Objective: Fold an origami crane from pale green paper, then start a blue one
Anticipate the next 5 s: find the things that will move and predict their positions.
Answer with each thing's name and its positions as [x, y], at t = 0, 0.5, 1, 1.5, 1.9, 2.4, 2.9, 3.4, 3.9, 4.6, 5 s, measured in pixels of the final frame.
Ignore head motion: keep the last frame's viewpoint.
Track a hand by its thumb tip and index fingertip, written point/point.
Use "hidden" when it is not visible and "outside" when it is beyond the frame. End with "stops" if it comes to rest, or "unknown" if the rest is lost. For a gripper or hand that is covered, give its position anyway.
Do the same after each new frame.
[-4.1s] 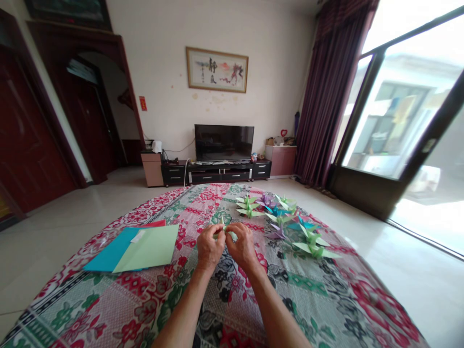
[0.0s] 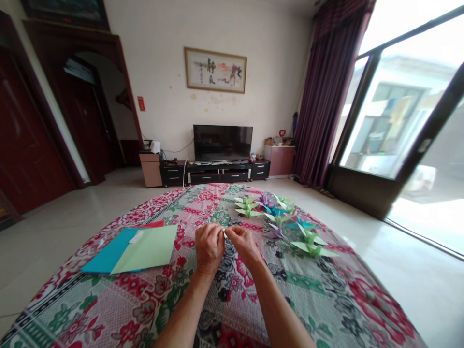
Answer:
right hand: [227, 230]/[228, 238] [229, 230]/[226, 233] [225, 233]/[223, 229] stops

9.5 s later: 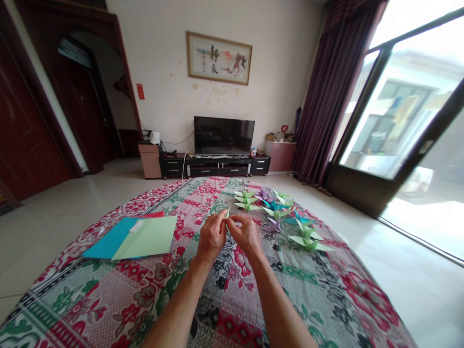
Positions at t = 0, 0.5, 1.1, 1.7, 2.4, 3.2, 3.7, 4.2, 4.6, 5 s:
left hand: [223, 220]/[227, 210] [223, 220]/[228, 210] [224, 220]/[227, 210] [222, 220]/[225, 207] [224, 221]/[229, 212] [223, 221]/[227, 224] [225, 224]/[227, 222] [219, 221]/[223, 221] stops

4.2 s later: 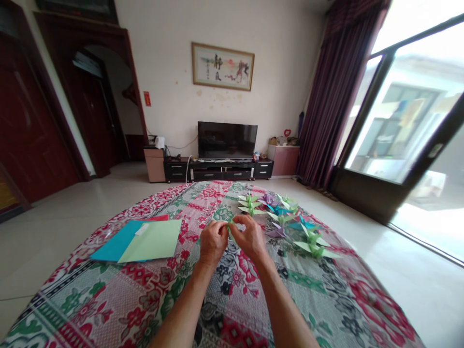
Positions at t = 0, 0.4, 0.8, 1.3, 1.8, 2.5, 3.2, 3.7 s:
pale green origami crane: [229, 226] [229, 225] [230, 224] [229, 227] [228, 226] [240, 222] [247, 222] [245, 224]
left hand: [224, 225]/[227, 225] [225, 226]/[229, 225] [225, 225]/[228, 224] [225, 224]/[228, 225] [220, 220]/[222, 220] [221, 221]/[221, 220] [235, 219]/[232, 213] [240, 221]/[240, 215]
right hand: [233, 224]/[233, 221] [232, 225]/[229, 225] [232, 226]/[228, 224] [235, 225]/[229, 223] [237, 225]/[236, 229] [247, 229]/[247, 224] [254, 229]/[252, 223] [252, 231]/[250, 225]

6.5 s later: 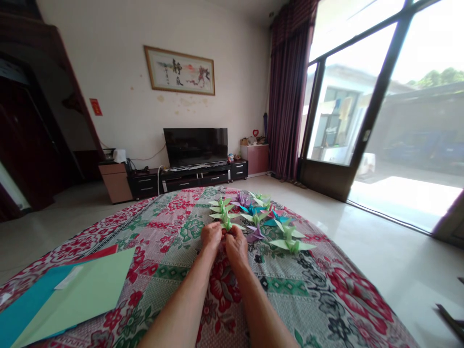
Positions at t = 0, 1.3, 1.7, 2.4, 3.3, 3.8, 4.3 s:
pale green paper sheet: [83, 292] [83, 292] [83, 292] [71, 296] [49, 297] [45, 295] [53, 288]
left hand: [220, 225]/[220, 222] [214, 229]/[216, 227] [206, 247]/[212, 244] [126, 295]/[119, 290] [75, 301]/[86, 292] [73, 303]/[75, 285] [82, 301]/[77, 292]
right hand: [230, 236]/[225, 230] [230, 238]/[223, 234] [218, 248]/[209, 248] [170, 305]/[157, 301] [167, 309]/[153, 308] stops

